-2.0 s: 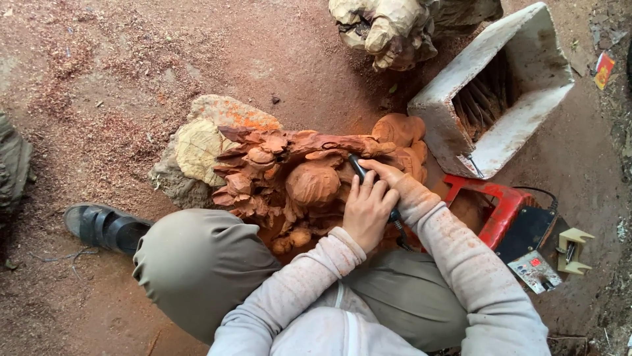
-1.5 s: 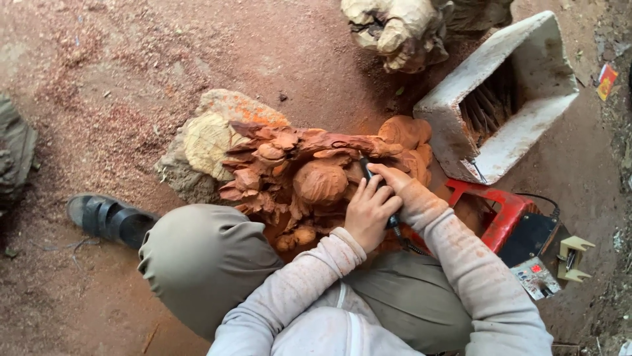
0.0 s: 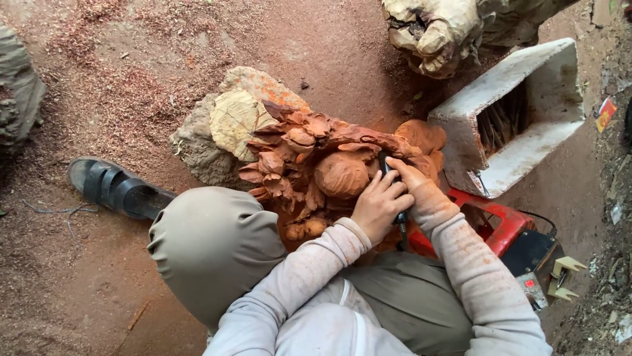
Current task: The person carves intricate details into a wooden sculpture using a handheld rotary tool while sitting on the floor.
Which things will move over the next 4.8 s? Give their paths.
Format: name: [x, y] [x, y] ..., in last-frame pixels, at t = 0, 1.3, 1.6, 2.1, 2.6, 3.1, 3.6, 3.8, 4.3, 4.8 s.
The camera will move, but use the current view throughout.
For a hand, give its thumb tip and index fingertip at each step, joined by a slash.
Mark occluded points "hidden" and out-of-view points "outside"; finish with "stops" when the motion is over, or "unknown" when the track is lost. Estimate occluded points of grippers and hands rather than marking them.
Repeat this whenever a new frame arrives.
right hand: [386, 156]/[384, 171] [381, 174]/[379, 171] [386, 161]/[383, 170] [382, 158]/[378, 170] [380, 159]/[378, 172] [385, 170]/[377, 171] [393, 163]/[384, 175] [391, 164]/[382, 174] [382, 182]/[373, 171] [382, 178]/[375, 162]

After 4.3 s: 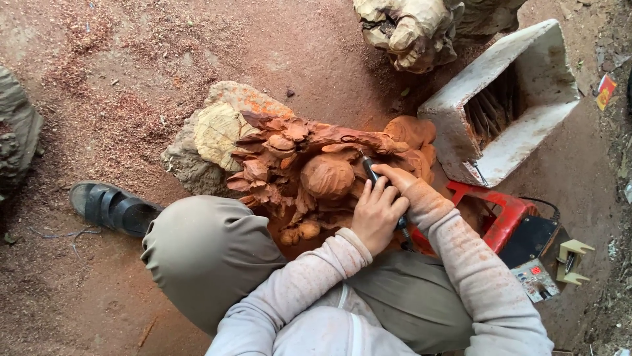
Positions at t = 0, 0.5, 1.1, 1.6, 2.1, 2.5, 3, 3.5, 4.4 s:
left hand: [401, 202]/[401, 203] [398, 204]/[400, 204] [401, 204]/[401, 204] [405, 206]/[405, 204] [408, 207]/[409, 206] stops
right hand: [377, 183]/[367, 173] [377, 179]/[368, 164] [372, 185]/[369, 175] [388, 183]/[376, 175] [386, 179]/[377, 166] [385, 188]/[380, 182] [384, 177]/[378, 182] [386, 186]/[378, 177] [395, 172]/[390, 187]

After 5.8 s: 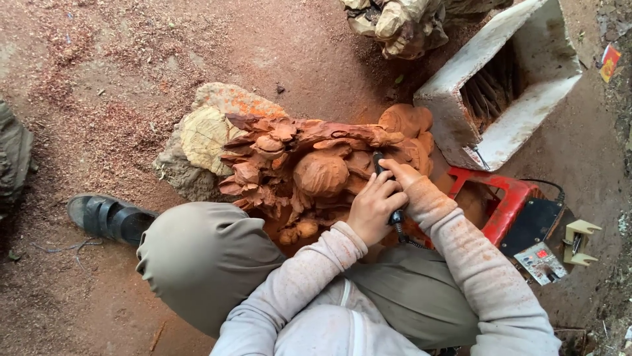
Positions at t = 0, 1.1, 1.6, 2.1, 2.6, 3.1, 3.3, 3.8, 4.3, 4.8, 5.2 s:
right hand: [385, 179]/[376, 167] [376, 182]/[365, 169] [373, 181]/[363, 169] [372, 183]/[362, 170] [391, 165]/[385, 184] [390, 163]/[383, 179] [386, 177]/[376, 170] [380, 178]/[366, 172] [382, 179]/[365, 174] [374, 189]/[364, 173] [378, 167]/[374, 185]

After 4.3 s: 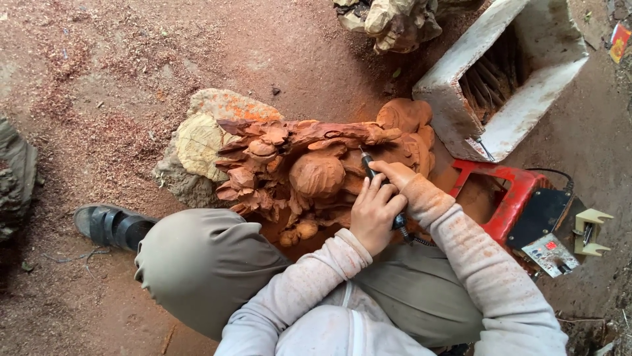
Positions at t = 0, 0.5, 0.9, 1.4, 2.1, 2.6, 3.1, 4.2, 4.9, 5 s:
black handheld rotary carving tool: [382, 190] [381, 189] [381, 189] [381, 187] [380, 187] [378, 187] [373, 185] [369, 181] stops
left hand: [401, 202]/[402, 201] [401, 200]/[401, 201] [399, 202]/[400, 201] [398, 201]/[400, 200] [400, 201]/[400, 200] [397, 199]/[399, 198] [395, 196]/[395, 193] [387, 194]/[390, 190] [384, 199]/[387, 191] [384, 206]/[386, 191]
right hand: [379, 176]/[362, 171] [373, 185]/[361, 170] [374, 164]/[372, 182] [371, 178]/[362, 170] [373, 182]/[361, 170] [369, 189]/[359, 175] [362, 179]/[353, 171] [357, 159]/[356, 167] [352, 156]/[356, 171] [352, 158]/[355, 171]

